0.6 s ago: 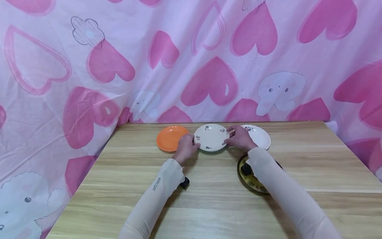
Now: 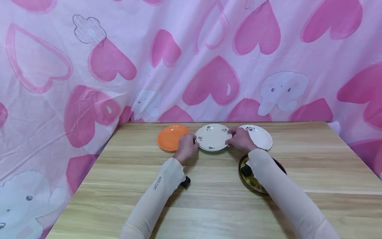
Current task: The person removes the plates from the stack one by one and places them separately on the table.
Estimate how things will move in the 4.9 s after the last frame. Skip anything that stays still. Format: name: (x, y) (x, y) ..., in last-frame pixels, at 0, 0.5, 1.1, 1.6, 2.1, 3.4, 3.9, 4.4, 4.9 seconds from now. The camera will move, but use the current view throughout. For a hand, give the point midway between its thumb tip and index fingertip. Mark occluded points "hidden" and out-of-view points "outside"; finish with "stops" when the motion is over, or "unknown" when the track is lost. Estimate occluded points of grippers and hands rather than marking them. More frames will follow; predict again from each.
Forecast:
cream plate with cartoon prints: (213, 137) (214, 137) (217, 137) (219, 143) (219, 148) (215, 173) (214, 176) stops
right hand: (229, 138) (231, 137) (234, 138) (235, 140) (234, 144) (225, 160) (224, 163) stops

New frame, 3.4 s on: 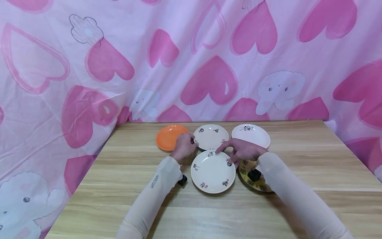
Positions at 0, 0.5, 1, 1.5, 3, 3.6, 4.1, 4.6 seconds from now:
right hand: (224, 159) (222, 162) (222, 164) (223, 164) (226, 139) stops

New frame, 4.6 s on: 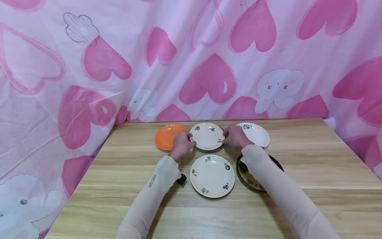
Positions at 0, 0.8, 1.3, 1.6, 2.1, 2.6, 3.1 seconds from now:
cream plate with cartoon prints: (207, 136) (203, 137) (201, 138) (201, 138) (196, 140) (186, 146) (179, 154)
left hand: (194, 140) (190, 139) (188, 140) (186, 140) (181, 142) (170, 148) (162, 155)

